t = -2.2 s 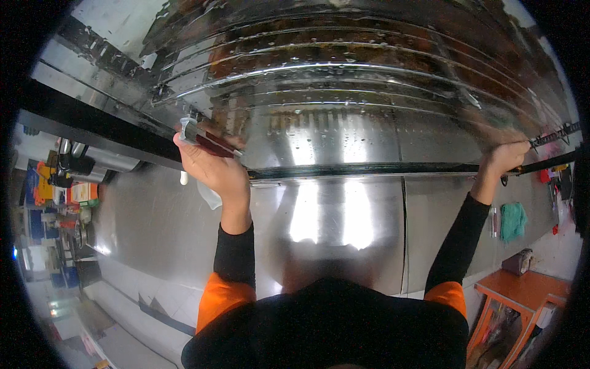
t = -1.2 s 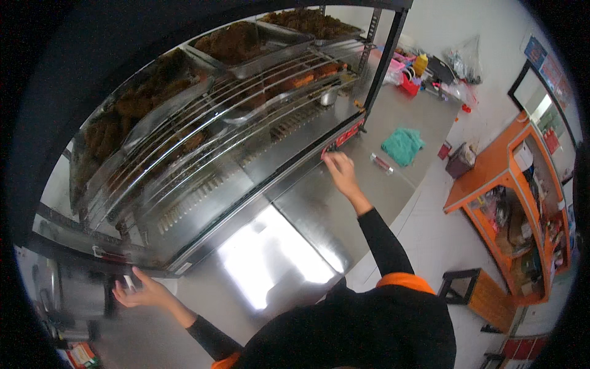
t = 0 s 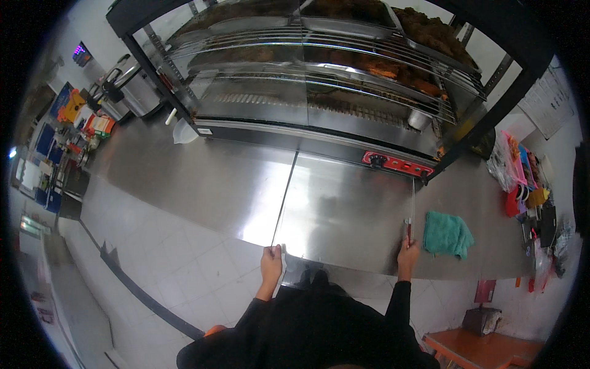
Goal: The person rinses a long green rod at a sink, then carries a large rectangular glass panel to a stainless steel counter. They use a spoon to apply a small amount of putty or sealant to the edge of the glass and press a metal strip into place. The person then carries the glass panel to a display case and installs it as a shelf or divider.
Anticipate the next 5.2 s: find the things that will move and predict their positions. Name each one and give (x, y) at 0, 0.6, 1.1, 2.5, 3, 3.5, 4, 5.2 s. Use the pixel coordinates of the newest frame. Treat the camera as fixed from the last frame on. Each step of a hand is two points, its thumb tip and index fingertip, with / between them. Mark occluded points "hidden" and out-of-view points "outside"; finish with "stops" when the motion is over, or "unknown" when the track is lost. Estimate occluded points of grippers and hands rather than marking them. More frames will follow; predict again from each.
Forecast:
clear glass panel with red handle: (348, 218) (324, 235) (204, 225) (75, 232) (65, 245) (58, 240) (53, 243) (44, 233)
left hand: (279, 248)/(274, 252) (244, 267)/(246, 276) (149, 261)/(154, 269) (78, 274)/(82, 274) (70, 281)/(72, 276) (60, 270)/(62, 268) (54, 266)/(56, 264) (47, 253)/(49, 253)
right hand: (405, 235)/(408, 244) (390, 270)/(391, 278) (262, 245)/(268, 247) (75, 204)/(76, 203) (61, 217)/(62, 216) (54, 217)/(55, 215) (50, 220)/(51, 218) (40, 218)/(41, 217)

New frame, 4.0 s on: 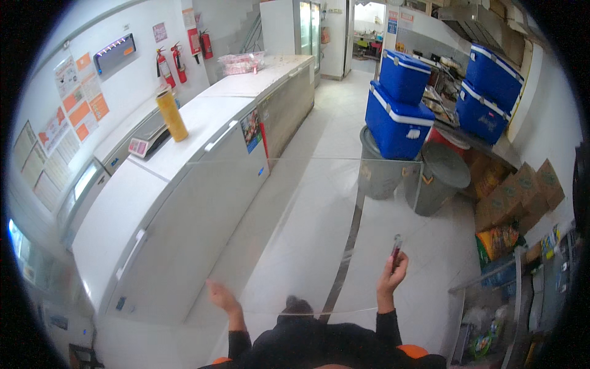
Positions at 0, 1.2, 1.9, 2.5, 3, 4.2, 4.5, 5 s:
clear glass panel with red handle: (302, 238) (318, 80) (341, 62) (353, 55) (365, 52) (377, 44) stops
left hand: (211, 278)/(224, 289) (272, 104)/(275, 110) (304, 74)/(305, 78) (321, 63)/(322, 65) (344, 53)/(344, 56) (362, 45)/(362, 46) stops
right hand: (395, 256)/(399, 253) (351, 78)/(354, 80) (361, 63)/(363, 64) (367, 55)/(370, 55) (380, 56)/(382, 57) (390, 49)/(392, 49) stops

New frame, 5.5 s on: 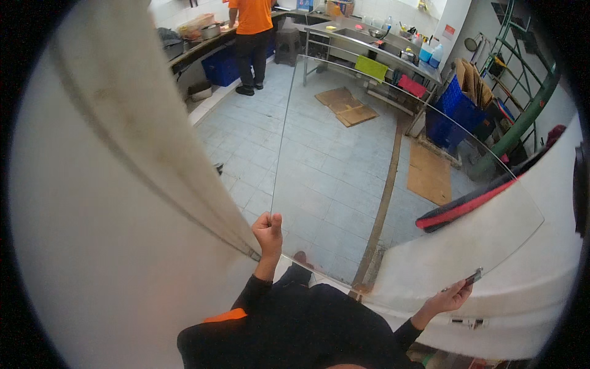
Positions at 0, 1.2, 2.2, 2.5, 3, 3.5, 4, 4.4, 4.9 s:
clear glass panel with red handle: (385, 192) (362, 51) (352, 34) (348, 34) (341, 31) (341, 34) (348, 46) (347, 54) (349, 65)
left hand: (278, 212)/(270, 230) (316, 57)/(316, 65) (323, 34)/(322, 37) (322, 32)/(320, 34) (323, 23)/(322, 24) (327, 23)/(326, 24) (334, 33)/(334, 34) (330, 42)/(329, 44) (325, 64)/(323, 65)
right hand: (465, 281)/(470, 278) (405, 69)/(408, 69) (377, 41)/(379, 42) (371, 41)/(372, 43) (362, 43)/(363, 45) (360, 48)/(360, 51) (365, 61)/(365, 65) (366, 66)/(366, 70) (367, 68)/(368, 72)

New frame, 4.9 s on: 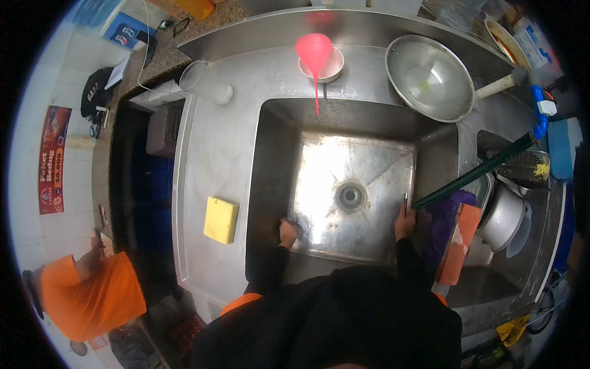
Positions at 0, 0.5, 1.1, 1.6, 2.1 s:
left hand: (291, 220)/(288, 220) (301, 218)/(291, 216) (307, 217)/(293, 220) (328, 206)/(315, 203) (394, 197)/(394, 194)
right hand: (403, 205)/(405, 211) (403, 209)/(405, 209) (404, 208)/(406, 210) (395, 209)/(397, 210) (533, 103)/(538, 99)

